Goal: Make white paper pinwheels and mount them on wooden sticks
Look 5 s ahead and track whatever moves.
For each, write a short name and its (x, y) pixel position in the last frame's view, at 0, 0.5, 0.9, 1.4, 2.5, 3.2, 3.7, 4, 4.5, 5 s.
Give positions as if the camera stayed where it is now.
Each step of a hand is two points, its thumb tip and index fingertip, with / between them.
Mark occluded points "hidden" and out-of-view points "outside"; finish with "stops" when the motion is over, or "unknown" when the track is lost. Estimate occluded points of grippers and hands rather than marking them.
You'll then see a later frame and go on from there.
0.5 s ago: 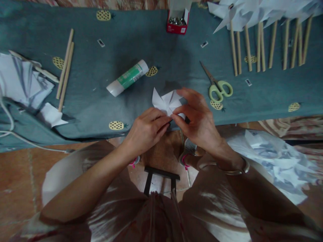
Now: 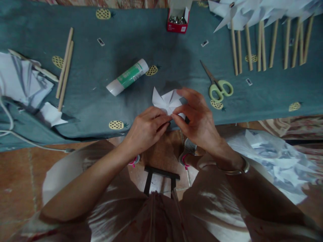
left hand: (168, 123)/(172, 120) (168, 123)/(172, 120) (168, 123)/(172, 120) (168, 123)/(172, 120) (167, 123)/(170, 121) (167, 123)/(170, 120) (165, 118)/(167, 113) (160, 111)/(165, 106) (159, 108)/(164, 106) (159, 108)/(164, 106)
right hand: (174, 114)/(173, 117) (175, 114)/(172, 116) (178, 114)/(168, 111) (174, 115)/(163, 113) (170, 114)/(159, 109) (176, 113)/(163, 103) (175, 114)/(164, 110) (176, 114)/(167, 107) (175, 114)/(173, 116) (173, 112)/(172, 116)

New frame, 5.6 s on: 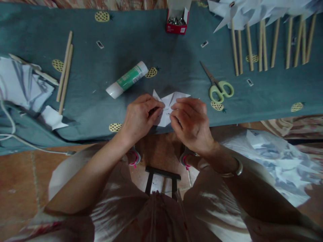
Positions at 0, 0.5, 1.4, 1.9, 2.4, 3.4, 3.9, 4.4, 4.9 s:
right hand: (174, 116)/(169, 119) (173, 116)/(169, 119) (173, 112)/(171, 115) (171, 113)/(166, 110) (171, 114)/(167, 111) (174, 118)/(172, 115) (173, 114)/(173, 117) (172, 113)/(168, 112) (171, 114)/(166, 109)

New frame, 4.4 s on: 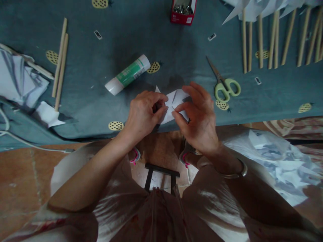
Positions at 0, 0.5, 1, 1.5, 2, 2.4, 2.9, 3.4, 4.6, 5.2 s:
white paper pinwheel: (171, 104) (171, 104) (170, 104) (169, 107) (168, 103) (172, 102) (169, 101) (166, 99) (163, 91) (152, 78)
left hand: (165, 107)/(168, 105) (165, 108)/(168, 104) (165, 108)/(168, 104) (160, 101)/(161, 98) (155, 104)/(153, 100) (158, 101)/(157, 103) (154, 89)/(163, 97) (168, 103)/(158, 85) (164, 95)/(153, 77) (152, 84)/(137, 62)
right hand: (175, 111)/(171, 110) (174, 113)/(169, 107) (174, 116)/(165, 107) (172, 123)/(167, 113) (174, 112)/(169, 112) (172, 107)/(170, 109) (165, 115)/(166, 105) (159, 128)/(160, 105) (210, 73)/(204, 53) (158, 84)/(172, 56)

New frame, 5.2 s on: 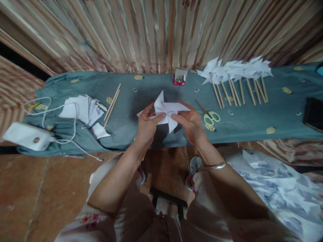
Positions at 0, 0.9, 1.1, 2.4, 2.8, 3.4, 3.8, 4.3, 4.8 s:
white paper pinwheel: (167, 112) (167, 111) (167, 110) (166, 110) (163, 110) (154, 110) (148, 105) (139, 97) (143, 96)
left hand: (167, 114)/(159, 104) (169, 113)/(160, 105) (168, 114)/(160, 105) (166, 112)/(158, 105) (162, 112)/(155, 105) (153, 111)/(146, 105) (148, 106)/(142, 102) (138, 98)/(133, 96) (143, 98)/(138, 97)
right hand: (171, 114)/(176, 102) (168, 114)/(174, 104) (170, 113)/(174, 104) (178, 109)/(180, 105) (184, 104)/(186, 101) (181, 106)/(181, 105) (180, 95)/(177, 96) (181, 79)/(181, 82) (181, 80)/(180, 81)

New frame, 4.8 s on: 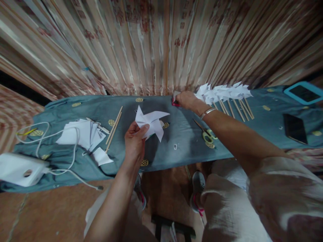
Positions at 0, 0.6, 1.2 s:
white paper pinwheel: (150, 122) (153, 123) (162, 128)
left hand: (151, 125)/(145, 122) (154, 125)/(147, 122) (163, 131)/(155, 124)
right hand: (179, 102)/(178, 102) (180, 100)/(177, 99) (179, 142)/(177, 142)

